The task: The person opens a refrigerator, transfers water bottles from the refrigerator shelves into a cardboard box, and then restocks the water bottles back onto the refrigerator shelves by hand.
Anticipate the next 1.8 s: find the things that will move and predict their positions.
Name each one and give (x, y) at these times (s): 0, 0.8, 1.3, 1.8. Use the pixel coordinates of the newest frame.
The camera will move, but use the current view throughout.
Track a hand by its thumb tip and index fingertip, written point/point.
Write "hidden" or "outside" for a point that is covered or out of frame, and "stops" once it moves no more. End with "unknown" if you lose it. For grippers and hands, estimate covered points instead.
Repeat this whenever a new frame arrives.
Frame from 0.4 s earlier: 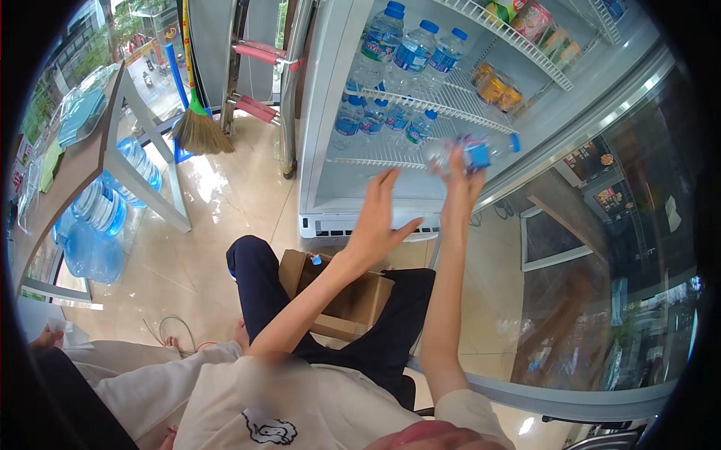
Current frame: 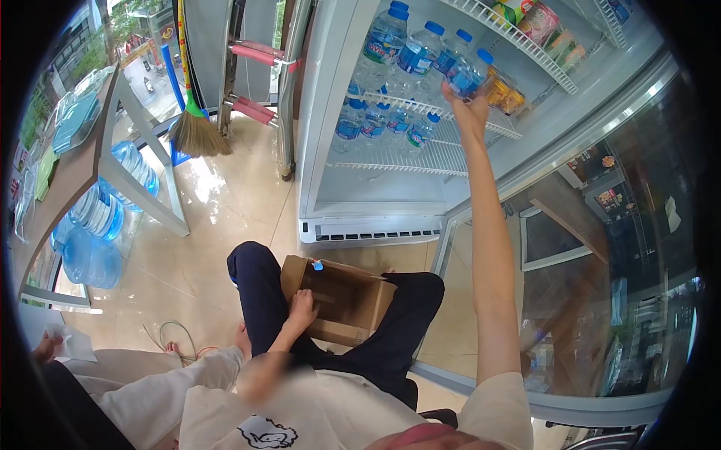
open cardboard box with colorful flap: (337, 299) (336, 313) (332, 320) (329, 317)
left hand: (318, 305)/(314, 294) (328, 317)/(324, 312) (325, 316)/(322, 311) (325, 320)/(314, 312)
right hand: (444, 83)/(462, 83) (323, 310)/(323, 304) (346, 296)/(346, 292) (344, 314)/(344, 303)

